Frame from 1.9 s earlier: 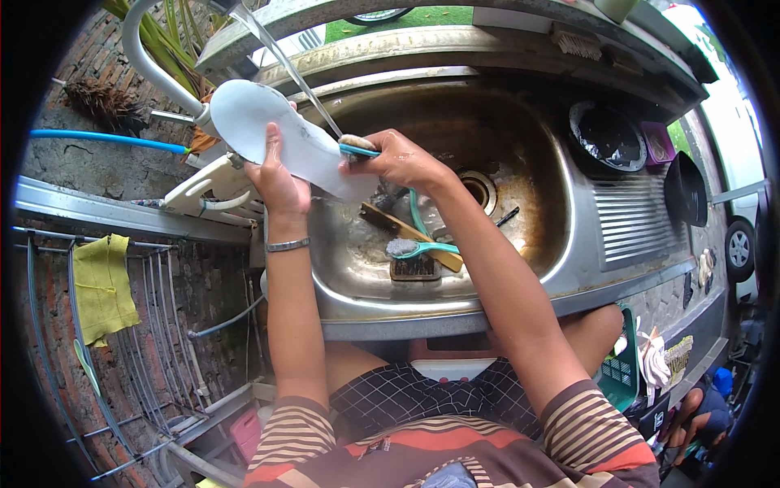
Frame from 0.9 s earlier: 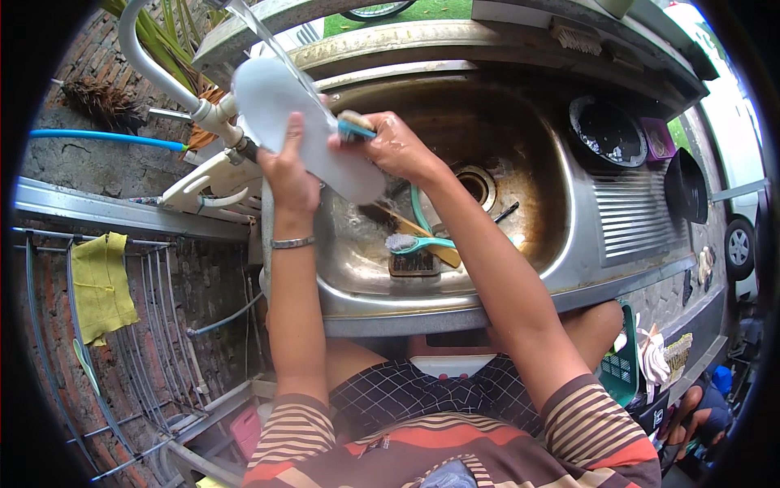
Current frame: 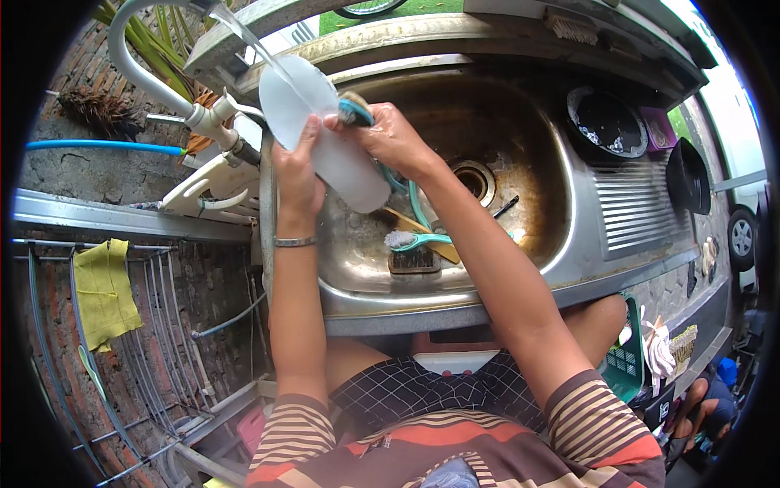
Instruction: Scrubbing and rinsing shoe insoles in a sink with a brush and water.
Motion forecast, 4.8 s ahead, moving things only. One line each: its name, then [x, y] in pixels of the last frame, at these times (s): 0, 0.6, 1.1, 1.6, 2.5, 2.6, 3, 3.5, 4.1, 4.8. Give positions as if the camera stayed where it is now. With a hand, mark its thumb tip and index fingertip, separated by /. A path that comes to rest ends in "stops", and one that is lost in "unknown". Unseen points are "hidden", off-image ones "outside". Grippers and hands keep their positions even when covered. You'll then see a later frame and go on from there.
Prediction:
green and grey shoe insole: [325, 137] [304, 136] [317, 140] [304, 133] [336, 115] [332, 122] [327, 129] [348, 149] [533, 237] [570, 247]
teal and blue scrub brush: [357, 113] [356, 135] [363, 121] [371, 131] [382, 118] [377, 123] [367, 126] [441, 125] [610, 104] [593, 203]
white faucet lever: [246, 109] [246, 109] [246, 109] [246, 109] [245, 110] [245, 110] [229, 104] stops
left hand: [304, 115]/[303, 99] [289, 118]/[288, 102] [297, 113]/[292, 94] [285, 116]/[284, 100] [244, 129]/[252, 110] [238, 132]/[250, 110] [291, 115]/[299, 87] [310, 139]/[352, 98] [523, 229]/[545, 174] [594, 267]/[587, 226]
right hand: [329, 135]/[329, 131] [333, 165]/[342, 153] [335, 144]/[342, 146] [345, 150]/[355, 151] [353, 138]/[355, 130] [350, 140]/[352, 134] [336, 138]/[335, 138] [418, 125]/[411, 111] [614, 118]/[625, 103] [587, 202]/[602, 202]

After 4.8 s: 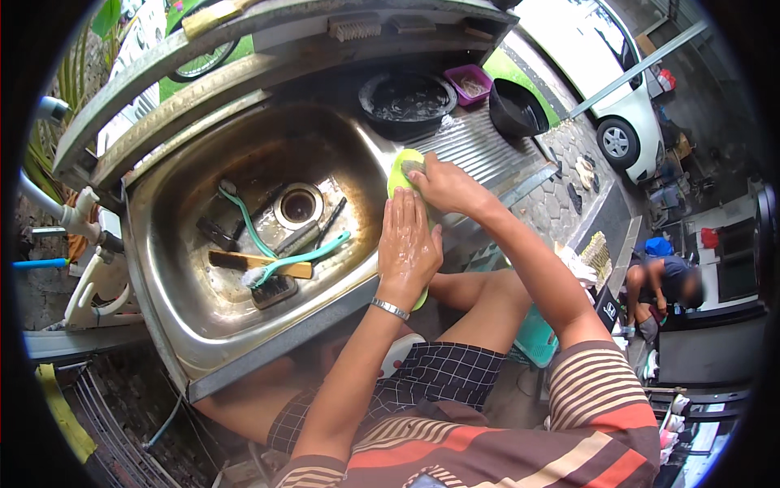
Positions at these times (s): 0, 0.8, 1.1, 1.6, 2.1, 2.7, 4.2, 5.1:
green and grey shoe insole: [406, 220] [412, 202] [405, 206] [420, 214] [425, 205] [420, 203] [425, 212] [420, 201]
teal and blue scrub brush: [417, 173] [414, 179] [404, 182] [411, 158] [438, 100] [437, 180] [412, 156] [432, 98]
left hand: [438, 227]/[415, 194] [442, 227]/[419, 194] [435, 222]/[411, 193] [443, 222]/[425, 191] [455, 235]/[437, 198] [452, 231]/[434, 204] [458, 231]/[436, 193] [453, 231]/[433, 197]
right hand: [409, 174]/[428, 168] [404, 182]/[413, 180] [400, 182]/[408, 179] [399, 166]/[417, 165] [432, 99]/[453, 97] [426, 183]/[447, 181] [404, 168]/[419, 164] [422, 92]/[442, 90]

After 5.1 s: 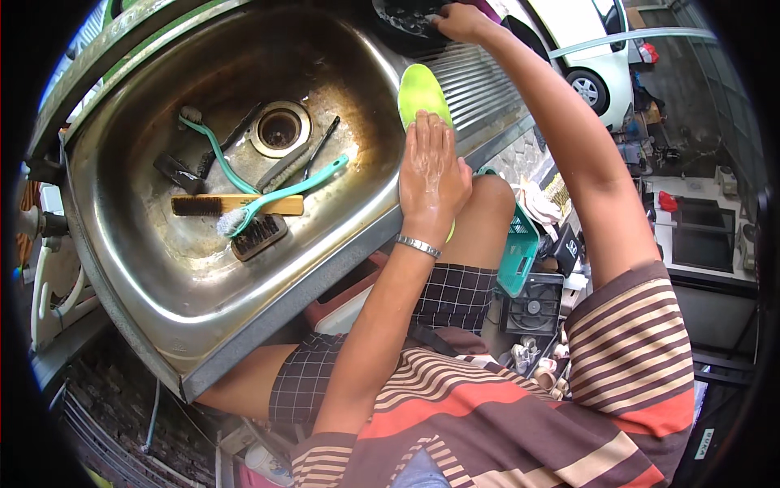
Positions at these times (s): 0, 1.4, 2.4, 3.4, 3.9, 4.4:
green and grey shoe insole: [427, 124] [421, 139] [414, 130] [419, 139] [428, 118] [424, 122]
teal and blue scrub brush: [436, 20] [403, 97] [399, 68] [383, 85] [422, 17] [410, 81]
left hand: [462, 159]/[441, 121] [458, 156]/[439, 117] [458, 156]/[436, 120] [457, 153]/[433, 113] [464, 150]/[441, 109] [461, 145]/[436, 104]
right hand: [429, 12]/[447, 14] [396, 98]/[405, 97] [401, 87]/[407, 84] [389, 94]/[401, 96] [415, 15]/[438, 17] [401, 76]/[420, 89]

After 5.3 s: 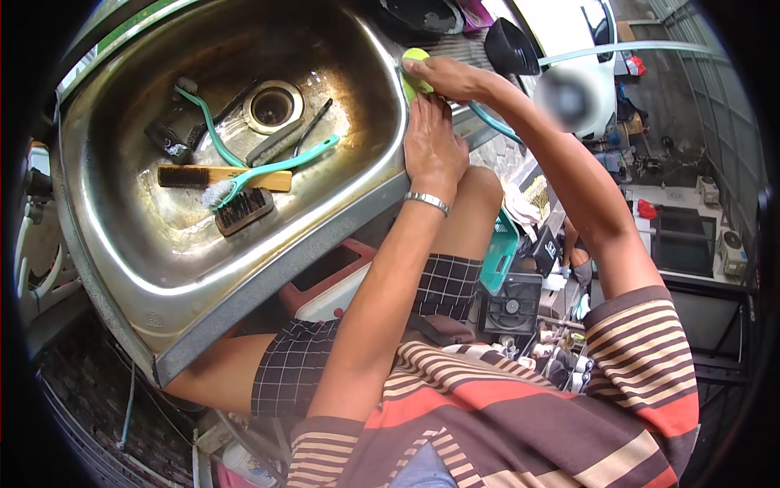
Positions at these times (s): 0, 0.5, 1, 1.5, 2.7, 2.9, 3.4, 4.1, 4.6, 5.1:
green and grey shoe insole: [424, 110] [430, 106] [414, 121] [209, 83] [171, 86] [172, 79] [163, 115] [151, 139] [157, 120] [141, 127]
teal and blue scrub brush: [414, 68] [418, 51] [439, 80] [243, 18] [222, 26] [227, 22] [191, 59] [170, 80] [190, 62] [174, 87]
right hand: [406, 64]/[415, 79] [406, 46]/[424, 64] [423, 90]/[430, 83] [218, 35]/[219, 34] [196, 39]/[196, 45] [199, 28]/[199, 35] [167, 71]/[165, 68] [150, 100]/[152, 98] [174, 74]/[172, 74] [165, 103]/[158, 99]

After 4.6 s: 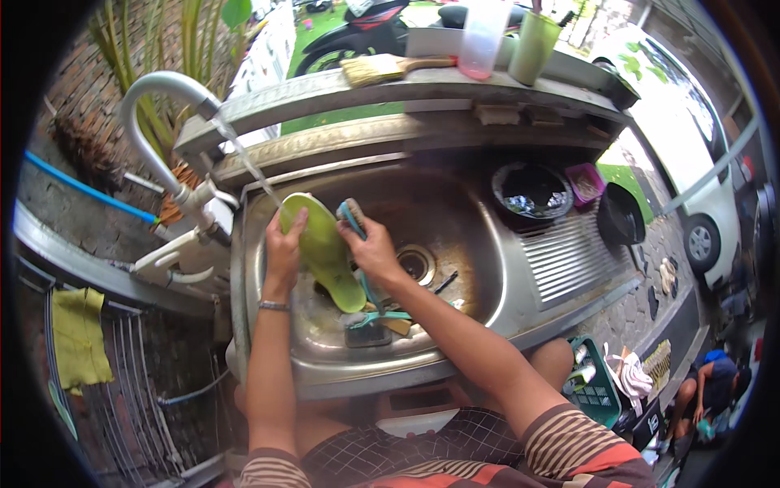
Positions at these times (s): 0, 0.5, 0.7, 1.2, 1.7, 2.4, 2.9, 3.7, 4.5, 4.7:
green and grey shoe insole: [323, 253] [311, 251] [316, 250] [322, 240] [321, 241] [320, 238] [325, 228] [319, 239] [332, 229] [321, 237]
teal and blue scrub brush: [352, 220] [339, 233] [344, 230] [349, 225] [345, 227] [345, 227] [358, 218] [350, 224] [364, 215] [350, 221]
left hand: [303, 210]/[306, 202] [270, 209]/[282, 201] [275, 209]/[284, 198] [291, 208]/[298, 197] [296, 208]/[282, 192] [296, 211]/[278, 194] [306, 212]/[307, 202] [285, 208]/[291, 205] [296, 206]/[308, 202] [298, 223]/[299, 214]
right hand: [340, 226]/[339, 222] [331, 243]/[327, 236] [334, 237]/[328, 229] [340, 235]/[338, 227] [336, 233]/[337, 225] [337, 234]/[338, 227] [346, 220]/[346, 212] [339, 229]/[337, 219] [354, 220]/[353, 211] [344, 227]/[343, 216]

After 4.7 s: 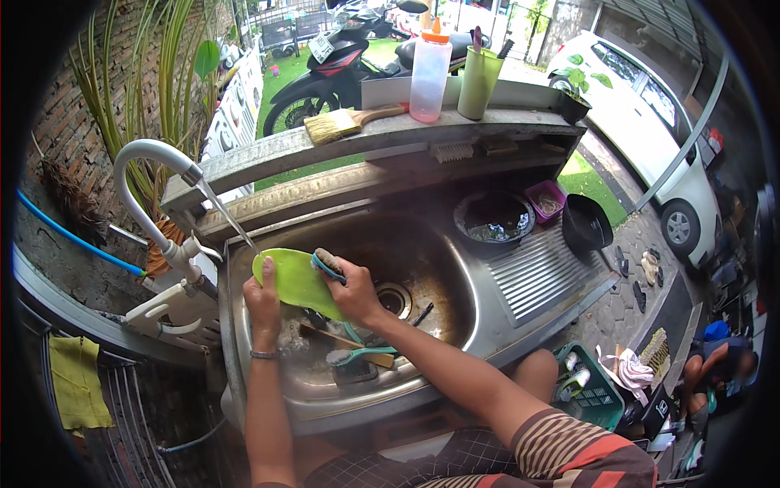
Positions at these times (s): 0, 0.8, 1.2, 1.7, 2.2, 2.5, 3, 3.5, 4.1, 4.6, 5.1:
green and grey shoe insole: [302, 282] [312, 274] [305, 281] [307, 281] [310, 281] [309, 274] [304, 279] [311, 278] [331, 255] [322, 263] [324, 277]
teal and blue scrub brush: [328, 266] [342, 259] [333, 264] [334, 265] [337, 266] [340, 261] [337, 261] [343, 254] [368, 239] [360, 245] [427, 220]
left hand: [281, 270]/[281, 262] [306, 269]/[288, 247] [289, 264]/[267, 242] [279, 262]/[271, 252] [291, 261]/[276, 244] [297, 259]/[275, 239] [254, 254]/[271, 250] [260, 254]/[268, 251] [235, 262]/[234, 246] [218, 268]/[220, 243] [287, 283]/[286, 247]
right hand: [323, 271]/[321, 262] [332, 260]/[331, 257] [326, 267]/[327, 265] [327, 266]/[327, 264] [327, 268]/[328, 266] [330, 263]/[329, 260] [327, 264]/[325, 261] [334, 255]/[333, 253] [354, 241]/[351, 231] [345, 248]/[342, 237] [413, 216]/[408, 211]

